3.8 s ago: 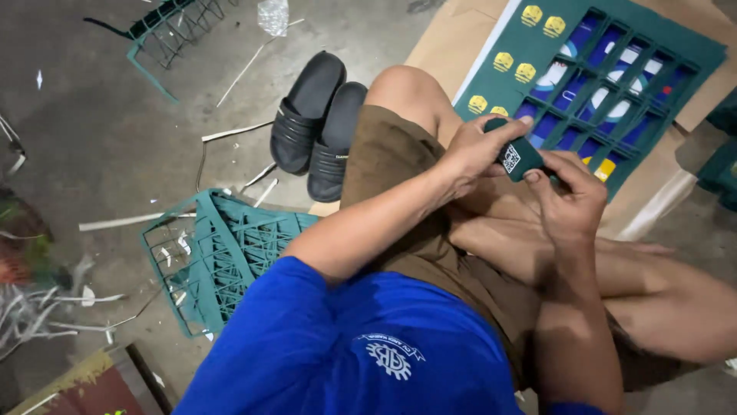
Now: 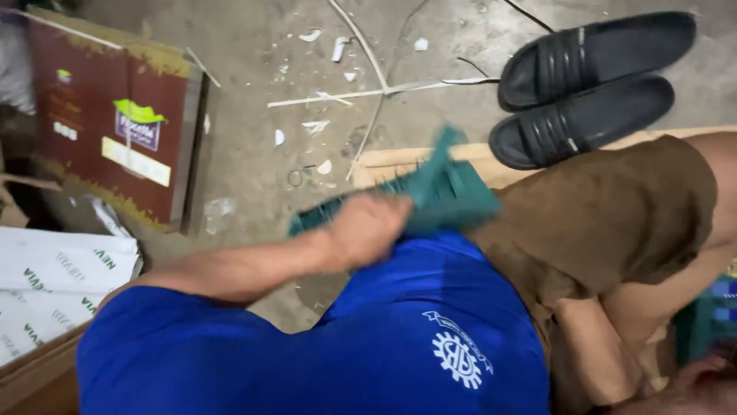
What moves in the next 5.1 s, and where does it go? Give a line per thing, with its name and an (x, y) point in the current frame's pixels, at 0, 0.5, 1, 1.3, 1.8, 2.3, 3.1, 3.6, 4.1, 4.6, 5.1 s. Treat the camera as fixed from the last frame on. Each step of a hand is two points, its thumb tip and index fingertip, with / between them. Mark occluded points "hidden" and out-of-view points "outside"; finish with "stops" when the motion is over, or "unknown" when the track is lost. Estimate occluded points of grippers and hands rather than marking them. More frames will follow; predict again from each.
stack of green tags with QR code and gold logo: hidden hidden (494, 294) (420, 272) (431, 272) (432, 264) (442, 257) (439, 259) (438, 264) (434, 258) (403, 233)
bundle of green cut-out waste grids: (415, 205) (389, 219) (383, 240) (365, 244) (359, 252) (374, 226) (392, 217) (387, 222) (390, 224) (386, 226) (340, 230)
single thin green waste grid: (426, 184) (408, 203) (413, 227) (405, 220) (380, 241) (340, 134) (376, 125) (360, 125) (316, 112) (323, 107) (308, 98)
white strapping band: (363, 46) (363, 46) (363, 46) (363, 46) (363, 46) (363, 46) (354, 52) (323, 56) outside stops
left hand: (386, 230)/(397, 212) (394, 252)/(411, 219) (403, 264)/(428, 238) (388, 265)/(399, 236) (418, 205)/(419, 208) (340, 125)/(329, 79) (354, 89)/(349, 86) (291, 75)/(287, 77) (197, 78)/(154, 75) (389, 159)/(396, 136) (319, 118)/(313, 98)

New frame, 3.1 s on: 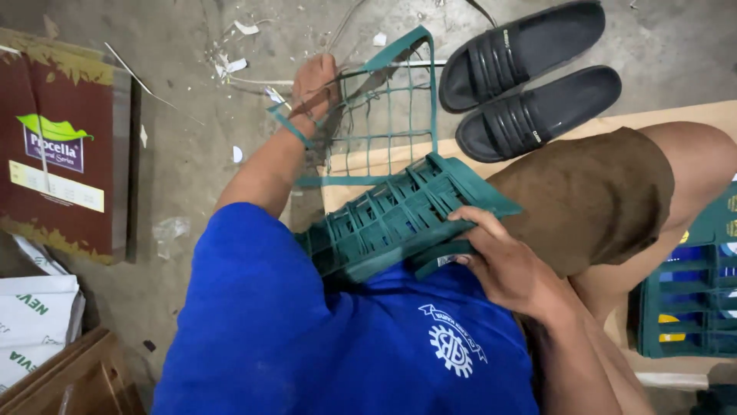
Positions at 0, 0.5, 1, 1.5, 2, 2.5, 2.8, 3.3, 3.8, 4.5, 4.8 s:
stack of green tags with QR code and gold logo: (443, 256) (441, 259) (440, 264) (436, 257) (405, 235) (396, 223) (411, 189) (450, 184) (513, 187) (543, 214) (579, 239)
bundle of green cut-out waste grids: (397, 219) (392, 222) (395, 223) (393, 223) (353, 228) (341, 226) (349, 206) (322, 135) (346, 94) (376, 121) (372, 133)
single thin green waste grid: (368, 115) (353, 117) (306, 101) (312, 95) (292, 84) (354, 15) stops
white strapping band: (340, 32) (306, 35) outside stops
left hand: (334, 72)/(329, 68) (265, 55)/(260, 57) (154, 56)/(100, 51) (377, 149)/(384, 125) (301, 105)/(292, 82) (311, 130)/(300, 138) (357, 209)/(359, 157) (317, 82)/(316, 61) (324, 58)/(323, 32) (327, 85)/(322, 55) (325, 41)/(318, 20)
right hand: (459, 261)/(465, 251) (454, 265)/(451, 252) (457, 268)/(458, 258) (455, 266)/(460, 254) (425, 242)/(425, 228) (414, 227)/(413, 210) (426, 193)/(428, 178) (472, 187)/(460, 169) (527, 195)/(523, 179) (558, 230)/(558, 219) (591, 255)/(596, 229)

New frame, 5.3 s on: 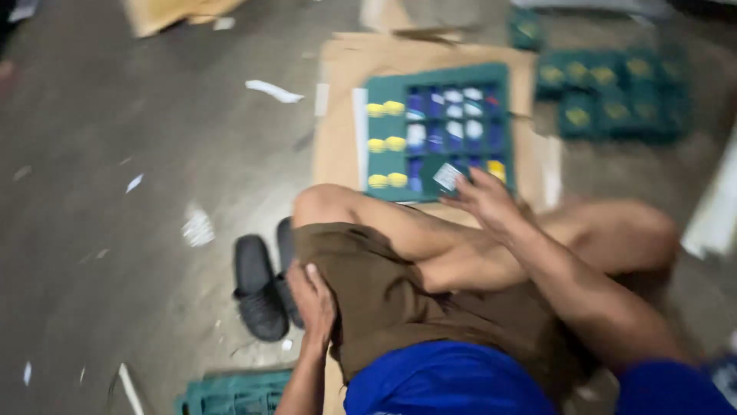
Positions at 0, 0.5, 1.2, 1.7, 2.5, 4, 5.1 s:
stack of green tags with QR code and gold logo: (444, 176) (466, 185) (441, 197) (454, 205) (454, 203) hidden (616, 130)
left hand: (320, 266)/(310, 256) (426, 182)/(429, 183) (424, 182)/(429, 179) (438, 190)/(458, 199) (459, 191)/(460, 189) (492, 223)/(438, 157) (471, 204)/(460, 172)
right hand: (460, 177)/(450, 175) (477, 185)/(471, 184) (447, 201)/(452, 174) (468, 200)/(464, 201) (461, 208)/(464, 203) (488, 193)/(496, 190) (599, 146)/(622, 129)

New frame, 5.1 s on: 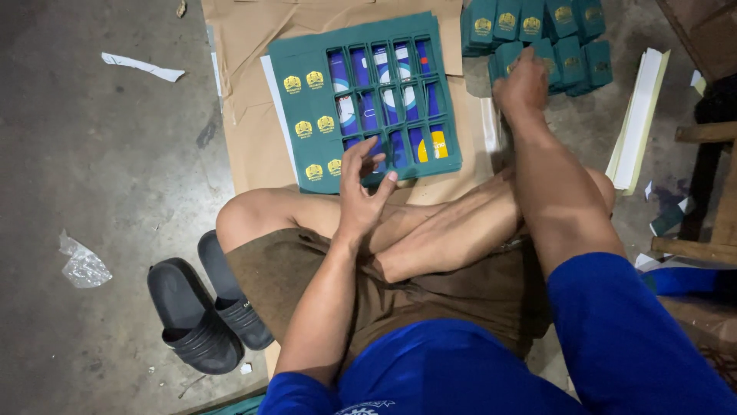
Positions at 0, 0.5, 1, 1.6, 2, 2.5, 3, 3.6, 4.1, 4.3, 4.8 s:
stack of green tags with QR code and gold logo: (512, 62) (506, 49) (481, 73) stops
stack of green die-cut sheets with gold logos: (366, 101) (366, 101) (366, 101) (352, 104) (352, 104) (350, 112) (352, 105) (348, 99) (348, 98) (352, 99) (359, 94)
left hand: (394, 174)/(376, 140) (342, 151)/(343, 142) (270, 101)/(255, 90) (273, 99)/(265, 95) (272, 100)/(259, 92) (257, 96)/(240, 90) (264, 90)/(268, 89) (273, 90)/(268, 85) (267, 100)/(254, 75) (273, 107)/(257, 80) (277, 103)/(261, 74)
right hand: (500, 81)/(518, 61) (489, 53)/(508, 36) (328, 95)/(327, 82) (315, 98)/(317, 87) (312, 95)/(316, 77) (315, 90)/(319, 70) (309, 86)/(303, 80) (283, 85)/(303, 75) (293, 65)/(296, 54) (301, 66)/(300, 66) (291, 50)/(298, 49)

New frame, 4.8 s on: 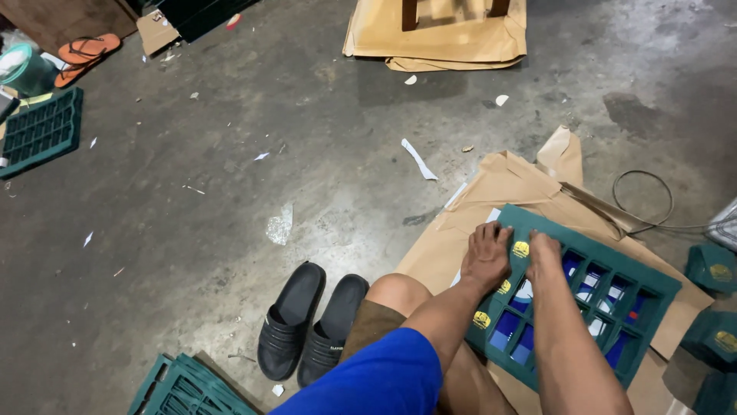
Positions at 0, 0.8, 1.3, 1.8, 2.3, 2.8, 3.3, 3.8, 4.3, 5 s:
stack of green die-cut sheets with gold logos: (572, 300) (567, 300) (556, 305) (537, 304) (540, 302) (526, 301) (547, 315) (537, 331) (532, 324) (538, 309)
stack of green tags with gold logo: hidden (520, 248) (514, 250) (498, 252) (506, 246) (497, 248) (511, 250) (509, 259) (507, 253) (497, 248)
left hand: (503, 253)/(510, 229) (500, 248)/(508, 224) (494, 251)/(497, 225) (536, 201)/(525, 200) (518, 200)/(508, 213) (521, 201)/(511, 213) (510, 255)/(498, 238) (508, 267)/(495, 258) (508, 269)/(499, 246) (518, 269)/(515, 255)
right hand: (533, 228)/(535, 230) (540, 229)/(532, 227) (534, 235)/(525, 235) (516, 238)/(505, 244) (524, 230)/(510, 227) (513, 236)/(500, 235) (523, 239)/(512, 236) (521, 250)/(510, 258) (516, 248)/(510, 253) (502, 238)/(490, 241)

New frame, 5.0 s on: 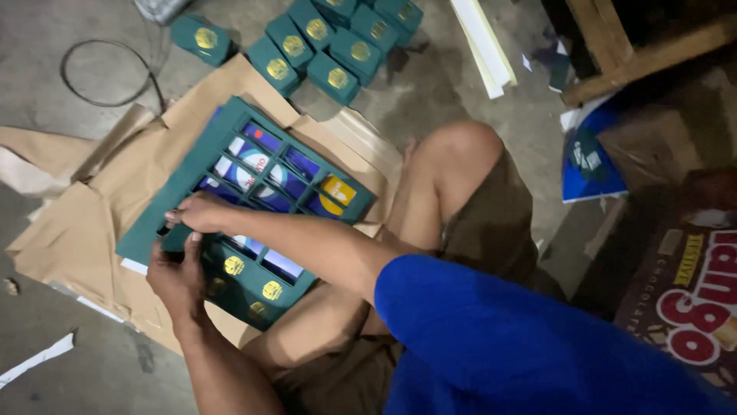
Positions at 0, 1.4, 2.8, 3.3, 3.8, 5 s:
stack of green die-cut sheets with gold logos: (253, 207) (242, 219) (258, 206) (246, 217) (235, 222) (295, 249)
stack of green tags with gold logo: (175, 236) (158, 261) (183, 239) (170, 250) (138, 197) (331, 269)
left hand: (197, 235)/(180, 230) (174, 256)/(161, 248) (234, 231)/(151, 237) (219, 243)/(125, 258) (211, 246)/(118, 263) (299, 260)/(312, 256)
right hand: (166, 217)/(172, 227) (153, 229)/(165, 239) (203, 236)/(165, 225) (174, 244)/(163, 236) (137, 201)/(136, 184) (361, 273)/(347, 259)

